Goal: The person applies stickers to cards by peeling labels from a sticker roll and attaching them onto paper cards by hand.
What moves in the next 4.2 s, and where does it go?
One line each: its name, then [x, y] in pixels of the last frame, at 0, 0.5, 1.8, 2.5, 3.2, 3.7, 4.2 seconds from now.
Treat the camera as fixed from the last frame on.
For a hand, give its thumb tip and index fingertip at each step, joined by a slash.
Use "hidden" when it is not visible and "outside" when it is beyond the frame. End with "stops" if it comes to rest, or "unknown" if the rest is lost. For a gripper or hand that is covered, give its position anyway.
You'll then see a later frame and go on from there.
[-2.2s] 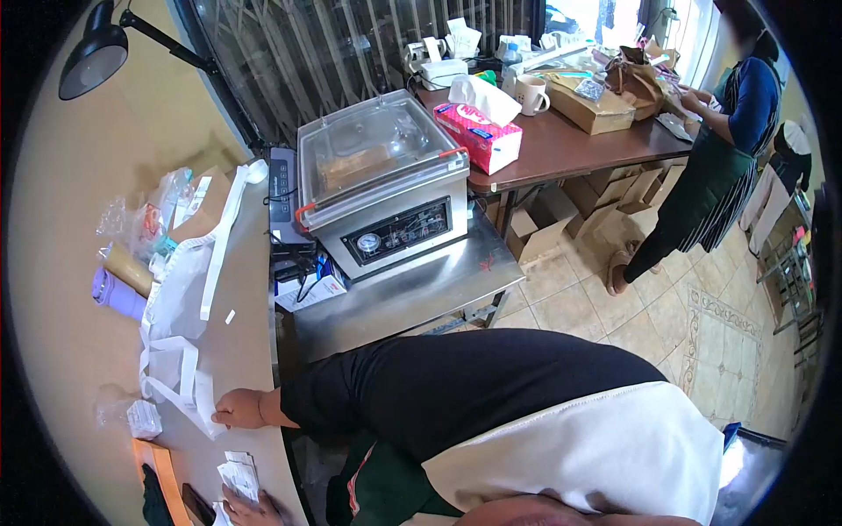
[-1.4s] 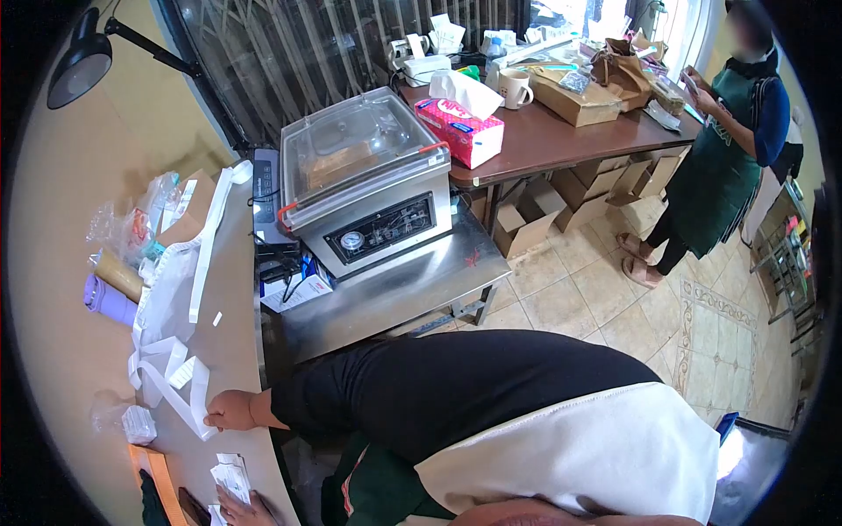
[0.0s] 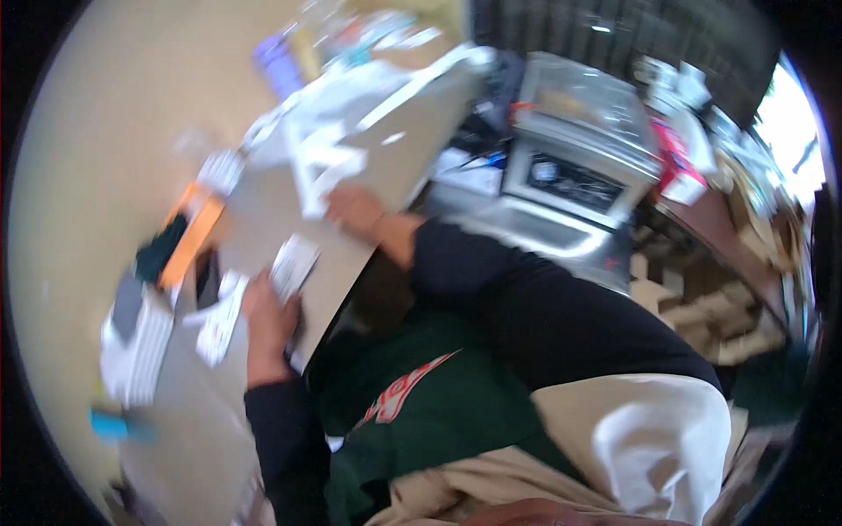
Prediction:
long white sticker strip: [316, 171] [311, 180] [316, 201] [314, 206] [313, 204] [314, 201] [306, 216]
printed pizza card: [291, 270] [291, 270] [293, 312] [296, 313] [287, 311] [225, 311] [227, 307]
left hand: [294, 297]/[269, 265] [312, 312]/[281, 283] [294, 342]/[290, 337] [297, 350]/[289, 342] [278, 337]/[273, 339] [220, 336]/[220, 334] [260, 303]/[249, 296]
right hand: [323, 204]/[326, 210] [322, 199]/[329, 215] [325, 209]/[334, 222] [324, 213]/[336, 224] [324, 214]/[333, 224] [325, 216]/[338, 226] [319, 219]/[320, 235]

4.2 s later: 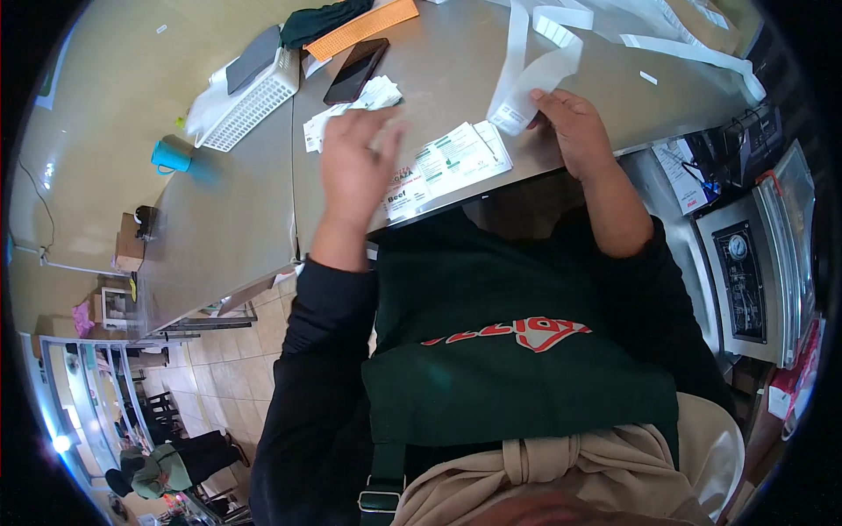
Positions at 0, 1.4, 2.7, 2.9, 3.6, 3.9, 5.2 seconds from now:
long white sticker strip: [520, 76] [509, 93] [515, 95] [516, 89] [521, 86] [539, 92] [552, 91]
small white sticker: hidden [506, 149] [446, 156] [429, 167] [434, 177] hidden hidden
left hand: [400, 130]/[393, 115] [510, 167]/[509, 152] [433, 158]/[430, 162] [421, 170]/[420, 172] [440, 181]/[421, 186] [431, 175]/[405, 154] [399, 193]/[399, 174]
right hand: [534, 90]/[522, 107] [512, 125]/[508, 138] [516, 108]/[513, 125] [515, 108]/[513, 128] [515, 109]/[512, 126] [566, 78]/[548, 80] [580, 80]/[557, 71]

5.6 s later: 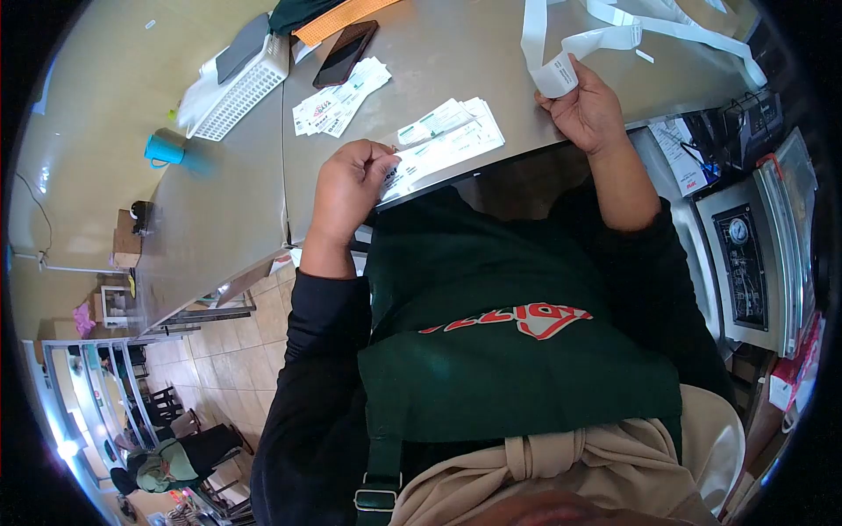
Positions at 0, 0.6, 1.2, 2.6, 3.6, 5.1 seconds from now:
long white sticker strip: [546, 68] [544, 68] [537, 68] [522, 66] [521, 74] [521, 74]
printed pizza card: [432, 149] [424, 142] [428, 137] [344, 93] stops
small white sticker: hidden hidden hidden [518, 124] [421, 154] hidden
left hand: [392, 160]/[386, 158] [397, 169]/[386, 172] [400, 165]/[397, 154] [508, 141]/[511, 113] [410, 150]/[408, 157] [413, 191]/[407, 149]
right hand: [573, 56]/[549, 47] [569, 56]/[547, 49] [569, 55]/[546, 51] [521, 74]/[506, 84] [524, 79]/[508, 84] [523, 82]/[508, 87]

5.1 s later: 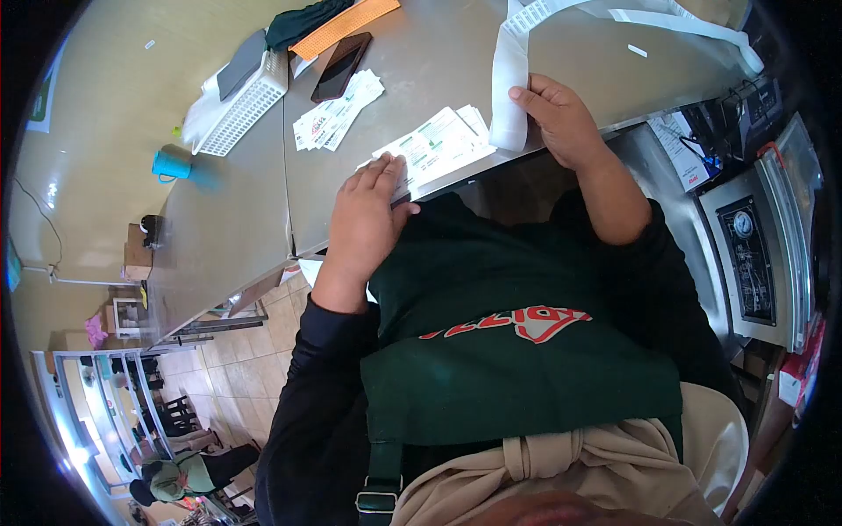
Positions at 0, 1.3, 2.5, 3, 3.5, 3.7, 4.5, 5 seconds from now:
long white sticker strip: [509, 79] [511, 73] [580, 107] [585, 91] [542, 114] [524, 133] [529, 154] [530, 147]
printed pizza card: [421, 150] [342, 106] [332, 111] stops
printed pizza card: hidden [413, 151] [434, 144] [438, 140] [409, 156] stops
small white sticker: hidden hidden hidden hidden hidden hidden [524, 171] [523, 198]
left hand: [410, 201]/[401, 161] [323, 131]/[328, 124] [461, 173]/[439, 127] [436, 175]/[419, 124] [431, 181]/[424, 152] [432, 175]/[420, 154] [500, 191]/[499, 198] [507, 213]/[506, 192]
right hand: [511, 87]/[498, 93] [512, 85]/[499, 90] [575, 108]/[555, 109] [554, 143]/[531, 129] [515, 196]/[504, 130] [507, 220]/[475, 156] [517, 205]/[502, 207] [525, 171]/[520, 191]

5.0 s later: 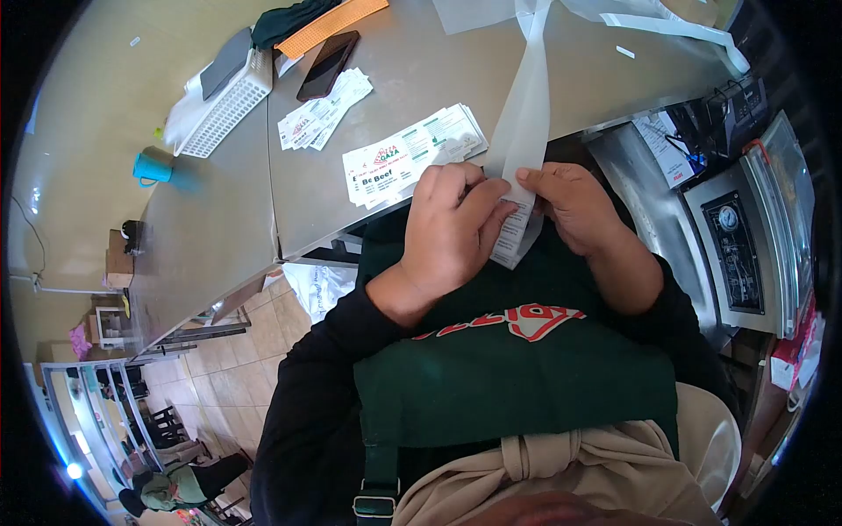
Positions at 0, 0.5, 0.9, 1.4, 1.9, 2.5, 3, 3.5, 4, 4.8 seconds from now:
long white sticker strip: [524, 145] [515, 122] [507, 110] [507, 109] [511, 109] [513, 116] [513, 117] [512, 114] [511, 114] [522, 129]
printed pizza card: [409, 153] [409, 153] [409, 153] [409, 153] [409, 153] [412, 168] [416, 171] [331, 109] stops
small white sticker: [518, 195] [420, 141] [419, 154] [424, 159] hidden hidden hidden hidden hidden hidden
left hand: [502, 210]/[502, 189] [403, 145]/[405, 152] [416, 154]/[411, 162] [428, 153]/[410, 166] [413, 171]/[377, 139] [387, 175]/[383, 167] [391, 178]/[385, 171] [302, 122]/[304, 115] [308, 129]/[310, 119] [485, 211]/[489, 185]
right hand: [520, 168]/[514, 188] [504, 166]/[496, 162] [481, 158]/[468, 155] [480, 155]/[470, 155] [481, 155]/[468, 154] [510, 128]/[479, 129] [510, 129]/[479, 132] [503, 134]/[476, 134] [506, 135]/[482, 137] [510, 148]/[490, 162]

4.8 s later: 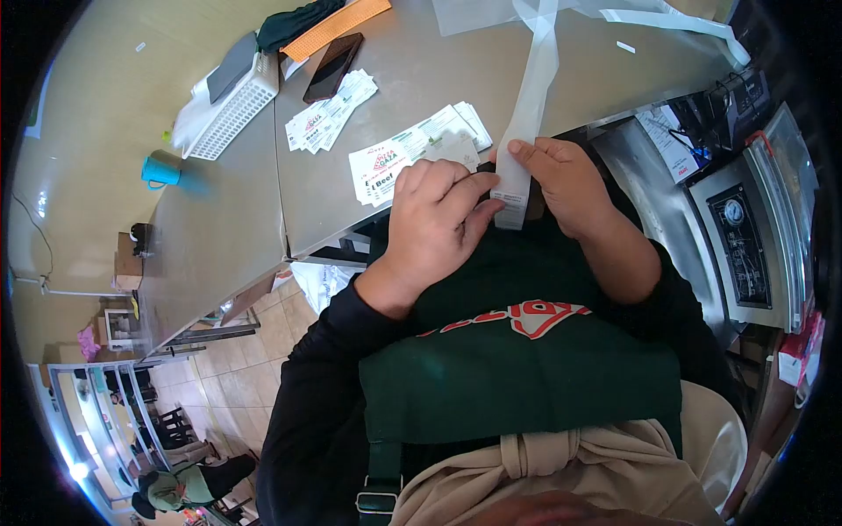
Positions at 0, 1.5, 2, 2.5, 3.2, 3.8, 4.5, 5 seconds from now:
long white sticker strip: [524, 125] [503, 112] [509, 110] [512, 109] [513, 106] [514, 103] [510, 106] [513, 98]
printed pizza card: [412, 147] [412, 147] [412, 147] [422, 148] [412, 140] [337, 105] [330, 108] [330, 108]
small white sticker: [508, 197] [425, 158] hidden hidden hidden hidden hidden hidden
left hand: [489, 206]/[492, 180] [426, 151]/[407, 164] [422, 179]/[396, 144] [397, 202]/[396, 159] [393, 167]/[385, 158] [315, 118]/[318, 111] [410, 178]/[389, 123] [429, 196]/[402, 138]
right hand: [512, 143]/[493, 158] [476, 166]/[465, 157] [483, 166]/[471, 162] [482, 184]/[474, 177] [485, 179]/[476, 177] [484, 179]/[476, 173] [485, 181]/[479, 178] [480, 170]/[480, 168]

